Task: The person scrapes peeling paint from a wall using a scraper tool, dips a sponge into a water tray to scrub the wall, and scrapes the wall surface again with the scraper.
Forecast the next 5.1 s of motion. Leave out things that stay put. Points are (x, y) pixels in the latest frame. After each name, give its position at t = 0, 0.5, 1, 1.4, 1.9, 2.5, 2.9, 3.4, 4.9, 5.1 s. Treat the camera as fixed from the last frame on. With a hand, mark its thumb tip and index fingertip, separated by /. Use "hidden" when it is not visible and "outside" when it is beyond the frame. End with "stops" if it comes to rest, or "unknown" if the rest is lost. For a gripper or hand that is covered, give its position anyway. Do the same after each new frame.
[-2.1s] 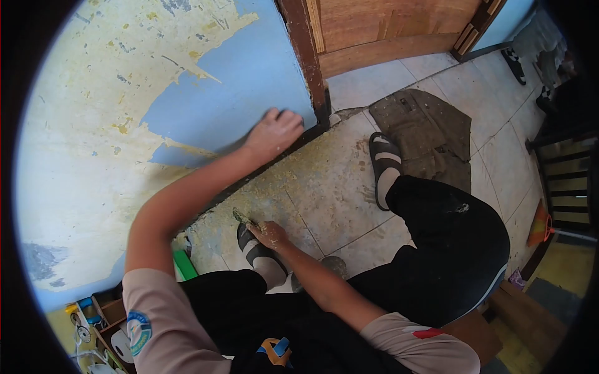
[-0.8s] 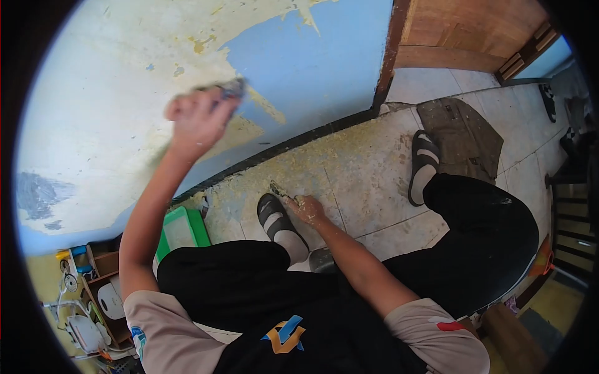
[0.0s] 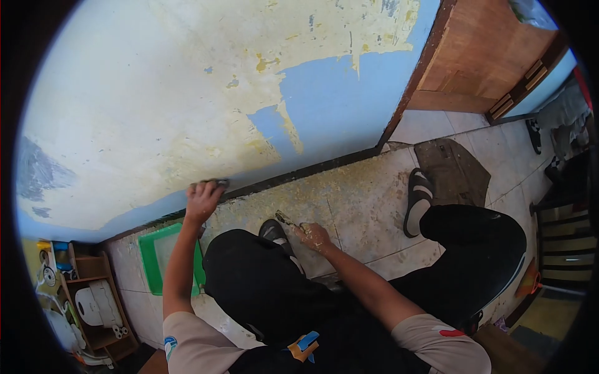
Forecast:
metal paint scraper: (286, 221) (288, 216) (291, 198) (349, 153) (345, 126) (304, 123) (304, 118) (310, 115) (389, 105) (367, 124)
dark gray and orange sponge: (217, 183) (172, 257) hidden hidden hidden hidden (184, 268) stops
left hand: (218, 194)/(222, 185) (176, 250)/(169, 255) (180, 215)/(182, 201) (234, 223)/(236, 193) (283, 219)/(281, 191) (283, 154)/(301, 171) (275, 120)/(284, 144) (286, 113)/(296, 132) (366, 97)/(372, 118) (349, 124)/(345, 126)
right hand: (295, 228)/(303, 232) (294, 224)/(301, 229) (300, 202)/(310, 199) (364, 155)/(388, 146) (375, 143)/(389, 131) (330, 134)/(336, 117) (328, 126)/(340, 114) (333, 122)/(350, 110) (405, 119)/(424, 122) (380, 144)/(382, 149)

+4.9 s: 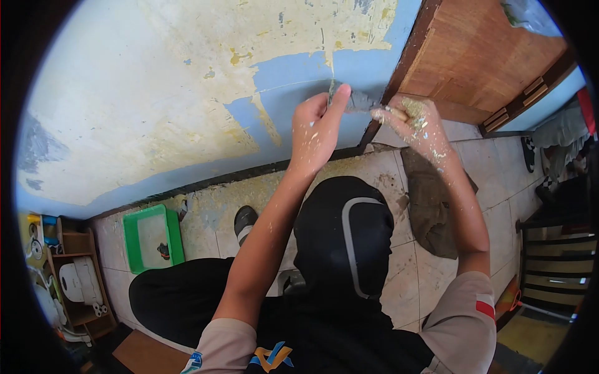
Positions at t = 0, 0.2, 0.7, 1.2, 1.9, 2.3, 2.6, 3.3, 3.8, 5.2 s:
metal paint scraper: (360, 103) (338, 121) (292, 110) (275, 106) (270, 106) (268, 105) (269, 100) (269, 87) (279, 100) (270, 89)
left hand: (336, 93)/(341, 115) (314, 118)/(310, 120) (275, 147)/(293, 126) (267, 135)/(279, 115) (263, 126)/(273, 114) (263, 123)/(271, 114) (265, 120)/(273, 109) (265, 107)/(273, 95) (276, 123)/(283, 114) (266, 115)/(273, 102)
right hand: (376, 118)/(397, 123) (349, 141)/(352, 146) (303, 131)/(307, 151) (283, 133)/(281, 150) (274, 134)/(270, 151) (270, 133)/(264, 146) (273, 129)/(267, 145) (271, 117)/(265, 135) (285, 129)/(280, 146) (276, 122)/(274, 141)

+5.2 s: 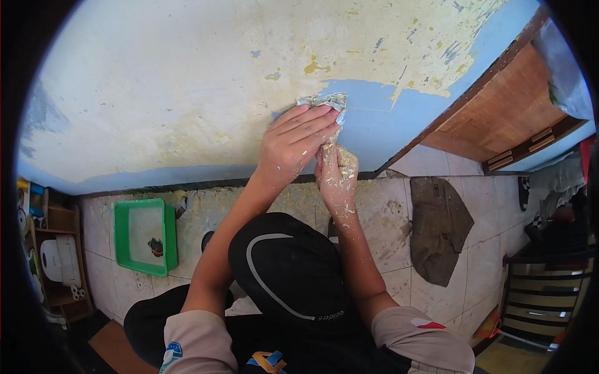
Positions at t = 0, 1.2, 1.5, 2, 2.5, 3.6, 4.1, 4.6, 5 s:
metal paint scraper: (328, 108) (332, 106) (333, 104) (339, 109) (351, 85) (355, 125) stops
left hand: (322, 136)/(335, 125) (326, 135)/(338, 124) (327, 134)/(341, 123) (333, 138)/(349, 124) (341, 118)/(359, 105) (348, 148)/(362, 138) stops
right hand: (325, 143)/(318, 162) (327, 143)/(318, 164) (329, 140)/(321, 163) (336, 136)/(327, 163) (345, 125)/(335, 150) (349, 151)/(339, 169) (349, 152)/(340, 169) (351, 153)/(342, 172) (352, 147)/(342, 167)

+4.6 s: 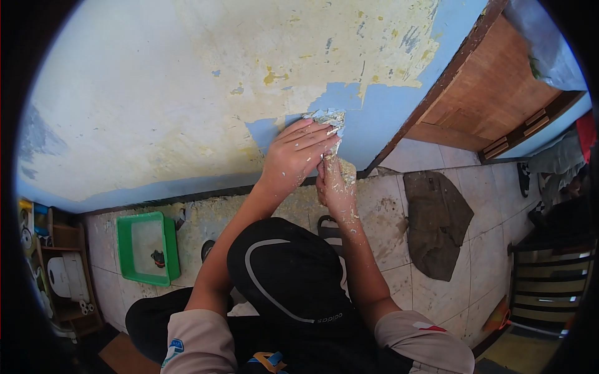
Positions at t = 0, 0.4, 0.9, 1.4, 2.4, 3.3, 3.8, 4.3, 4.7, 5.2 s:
metal paint scraper: (329, 125) (330, 125) (329, 124) (330, 115) (325, 121) (316, 124) (315, 123) (307, 124) (306, 126) (294, 110)
left hand: (323, 150)/(336, 138) (322, 148)/(334, 137) (320, 147)/(332, 137) (326, 141)/(337, 129) (320, 145)/(330, 136) (313, 149)/(324, 135) (311, 148)/(322, 136) (305, 149)/(315, 137) (302, 149)/(314, 137) (290, 138)/(304, 122)
right hand: (327, 155)/(320, 174) (327, 149)/(320, 169) (321, 152)/(314, 170) (331, 143)/(323, 167) (323, 146)/(317, 170) (317, 151)/(311, 173) (314, 152)/(310, 171) (310, 151)/(303, 170) (307, 148)/(302, 166) (298, 138)/(292, 158)

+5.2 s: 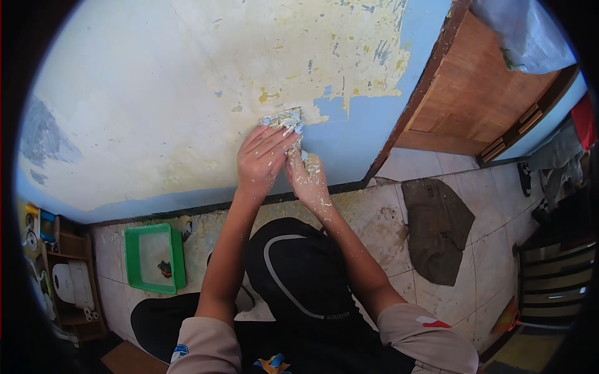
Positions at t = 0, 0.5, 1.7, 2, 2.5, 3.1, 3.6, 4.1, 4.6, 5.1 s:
metal paint scraper: (287, 124) (288, 125) (323, 129) (322, 127) (323, 124) (322, 122) (321, 119) (353, 86) (342, 170) (401, 224)
left hand: (284, 149)/(295, 135) (285, 148)/(296, 134) (317, 152)/(329, 138) (314, 149)/(327, 138) (318, 147)/(331, 134) (315, 143)/(329, 131) (314, 141)/(328, 130) (339, 116)/(358, 103) (275, 211)/(290, 180) (155, 239)/(154, 232)
right hand: (292, 150)/(288, 168) (291, 145)/(286, 169) (325, 147)/(319, 171) (322, 146)/(317, 171) (322, 146)/(317, 170) (322, 142)/(316, 169) (320, 142)/(313, 170) (350, 113)/(333, 138) (348, 184)/(348, 198) (406, 234)/(414, 237)

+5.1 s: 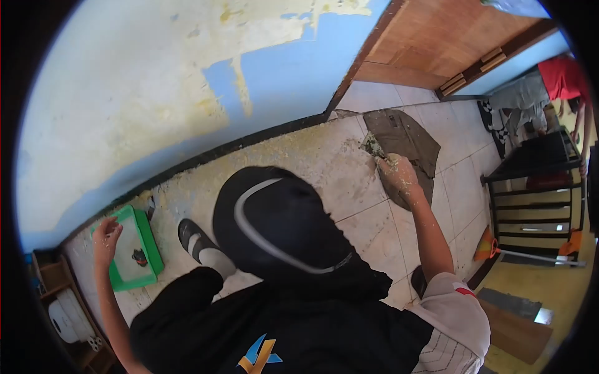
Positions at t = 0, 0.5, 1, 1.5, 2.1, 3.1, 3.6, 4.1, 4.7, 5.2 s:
metal paint scraper: (374, 150) (333, 157) (290, 165) (195, 172) (183, 185) (175, 184) (200, 162) (321, 127) (308, 61) (305, 60)
dark gray and orange sponge: (139, 256) (139, 255) (142, 252) (137, 197) (164, 180) (156, 182) (119, 255) (132, 259) hidden hidden
left hand: (119, 225)/(116, 217) (147, 256)/(132, 252) (145, 252)/(142, 251) (144, 191)/(140, 191) (169, 175)/(159, 175) (161, 176)/(151, 174) (117, 250)/(114, 257) (109, 213)/(103, 209) (290, 89)/(317, 71) (295, 80)/(317, 65)
right hand: (381, 159)/(389, 162) (334, 195)/(335, 195) (280, 206)/(281, 207) (204, 175)/(210, 184) (192, 193)/(196, 194) (181, 187)/(179, 180) (210, 169)/(216, 171) (328, 137)/(323, 152) (310, 85)/(309, 107) (305, 83)/(304, 109)

